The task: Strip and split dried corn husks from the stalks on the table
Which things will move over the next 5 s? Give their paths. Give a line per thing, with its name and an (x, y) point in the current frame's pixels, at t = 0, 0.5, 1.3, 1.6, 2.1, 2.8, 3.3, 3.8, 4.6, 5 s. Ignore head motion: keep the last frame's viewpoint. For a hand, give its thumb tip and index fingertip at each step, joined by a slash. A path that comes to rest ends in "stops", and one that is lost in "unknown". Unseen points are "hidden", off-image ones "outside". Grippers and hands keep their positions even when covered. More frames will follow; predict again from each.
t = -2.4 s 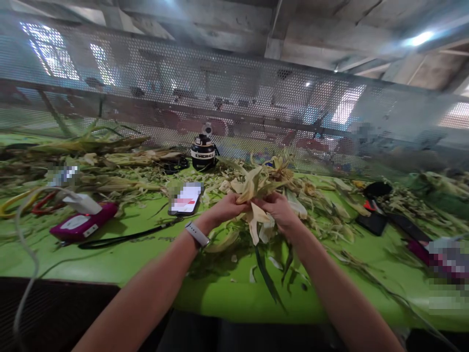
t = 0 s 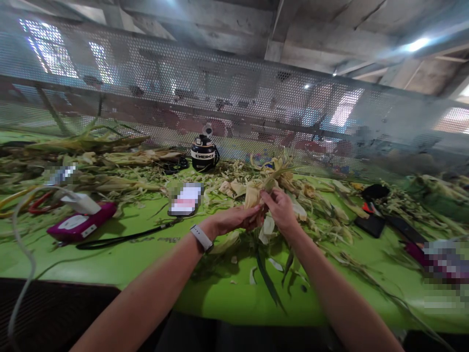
dried corn husk bunch: (260, 192) (259, 193) (265, 190) (270, 193) (271, 190) (262, 193) (252, 208) (246, 198) (233, 184) (247, 174)
left hand: (263, 207)/(262, 220) (263, 212)/(259, 226) (263, 210)/(251, 220) (261, 206)/(259, 216) (266, 210)/(257, 219) (255, 204)/(249, 212) (256, 211)/(245, 221) (237, 189)/(229, 196) (213, 166)/(213, 177) unknown
right hand: (260, 191)/(264, 200) (257, 197)/(259, 202) (262, 190)/(261, 205) (270, 187)/(267, 203) (266, 189)/(267, 203) (295, 184)/(285, 184) (256, 209)/(249, 220) (259, 204)/(250, 199) (252, 208)/(252, 207) (253, 202)/(258, 203)

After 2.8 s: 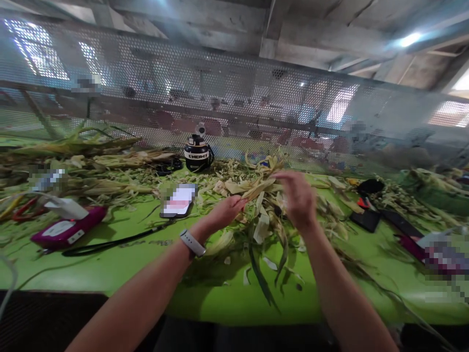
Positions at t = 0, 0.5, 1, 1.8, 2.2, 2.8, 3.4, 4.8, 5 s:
dried corn husk bunch: (255, 191) (245, 207) (239, 196) (225, 183) (240, 172) (239, 172) (218, 155) (250, 179) (257, 182)
left hand: (249, 202)/(242, 211) (248, 209)/(238, 220) (229, 188)/(222, 196) (204, 165)/(205, 177) unknown
right hand: (287, 181)/(277, 181) (248, 207)/(242, 219) (252, 202)/(244, 198) (245, 206)/(245, 205) (246, 201)/(252, 202) (240, 204)/(245, 204) (236, 235)/(244, 233) (259, 196)/(262, 201) (248, 196)/(249, 208)

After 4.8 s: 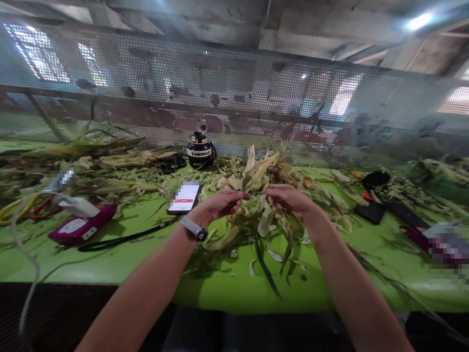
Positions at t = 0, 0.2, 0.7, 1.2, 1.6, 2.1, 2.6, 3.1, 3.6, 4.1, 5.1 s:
dried corn husk bunch: (254, 175) (260, 177) (267, 181) (257, 177) (258, 186) (303, 212) (259, 169) (254, 183) (280, 166) (256, 168) (245, 166)
left hand: (246, 196)/(248, 199) (253, 200)/(250, 206) (253, 206)/(251, 205) (247, 197)/(242, 203) (236, 199)/(240, 205) (256, 213)/(257, 224) (244, 192)/(243, 197) (234, 203)/(235, 210) (247, 195)/(246, 202) (247, 188)/(245, 195) (245, 186)/(246, 191)
right hand: (262, 191)/(265, 196) (252, 192)/(253, 203) (255, 187)/(254, 197) (249, 197)/(253, 204) (281, 190)/(283, 196) (263, 197)/(265, 201) (259, 190)/(260, 198) (266, 186)/(267, 194) unknown

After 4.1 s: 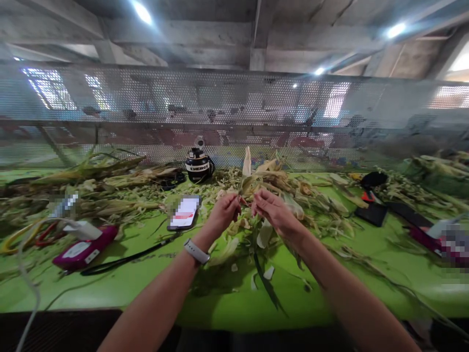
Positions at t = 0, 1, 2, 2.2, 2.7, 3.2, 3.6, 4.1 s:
dried corn husk bunch: (251, 179) (241, 178) (241, 179) (243, 178) (241, 178) (244, 182) (243, 183) (248, 184)
right hand: (255, 196)/(258, 207) (239, 215)/(242, 221) (238, 213)/(244, 215) (245, 201)/(250, 209) (235, 217)/(238, 218) (252, 197)/(258, 202) (257, 202)/(261, 207) (256, 208)/(257, 204)

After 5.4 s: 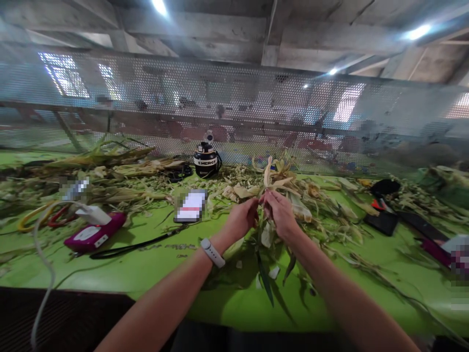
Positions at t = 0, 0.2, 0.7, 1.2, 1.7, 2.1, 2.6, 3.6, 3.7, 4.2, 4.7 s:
dried corn husk bunch: (267, 184) (262, 191) (265, 193) (267, 203) (267, 202) (264, 203) (267, 208) (261, 204) stops
left hand: (259, 207)/(266, 205) (260, 210)/(267, 211) (261, 212)/(267, 210) (260, 209)/(262, 208) (268, 221)/(272, 221) (263, 207)/(261, 214) (269, 217)/(264, 226) (251, 222)/(257, 219) (249, 221)/(256, 219) (252, 211)/(257, 213) (253, 209)/(258, 212)
right hand: (265, 190)/(263, 202) (267, 189)/(266, 204) (269, 188)/(270, 202) (273, 187)/(272, 201) (269, 189)/(270, 202) (270, 188)/(276, 202) (264, 195)/(268, 205) (255, 206)/(259, 211) (255, 206)/(259, 211) (257, 210)/(255, 209) (258, 209)/(255, 208)

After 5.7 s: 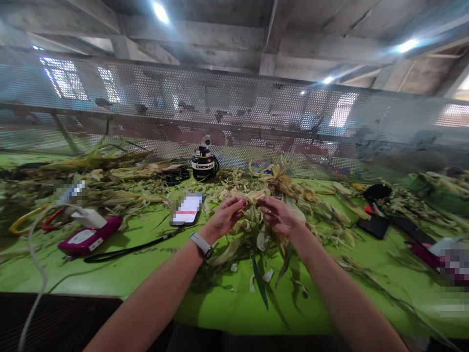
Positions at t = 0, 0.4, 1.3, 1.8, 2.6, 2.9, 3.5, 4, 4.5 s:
dried corn husk bunch: (254, 200) (253, 202) (257, 205) (256, 206) (252, 207) (253, 211) (253, 213) (249, 210) (250, 212)
left hand: (247, 203)/(244, 204) (249, 206)/(246, 207) (261, 222)/(257, 224) (261, 220)/(257, 218) (255, 218)/(249, 225) (254, 219)/(252, 222) (249, 218)/(252, 216) (245, 211)/(249, 212) (249, 218)/(247, 213)
right hand: (262, 200)/(263, 202) (259, 203)/(264, 209) (260, 203)/(263, 207) (254, 209)/(258, 212) (251, 215)/(255, 218) (253, 228)/(257, 230) (256, 224)/(258, 227) (255, 219)/(252, 220) (253, 219)/(250, 221)

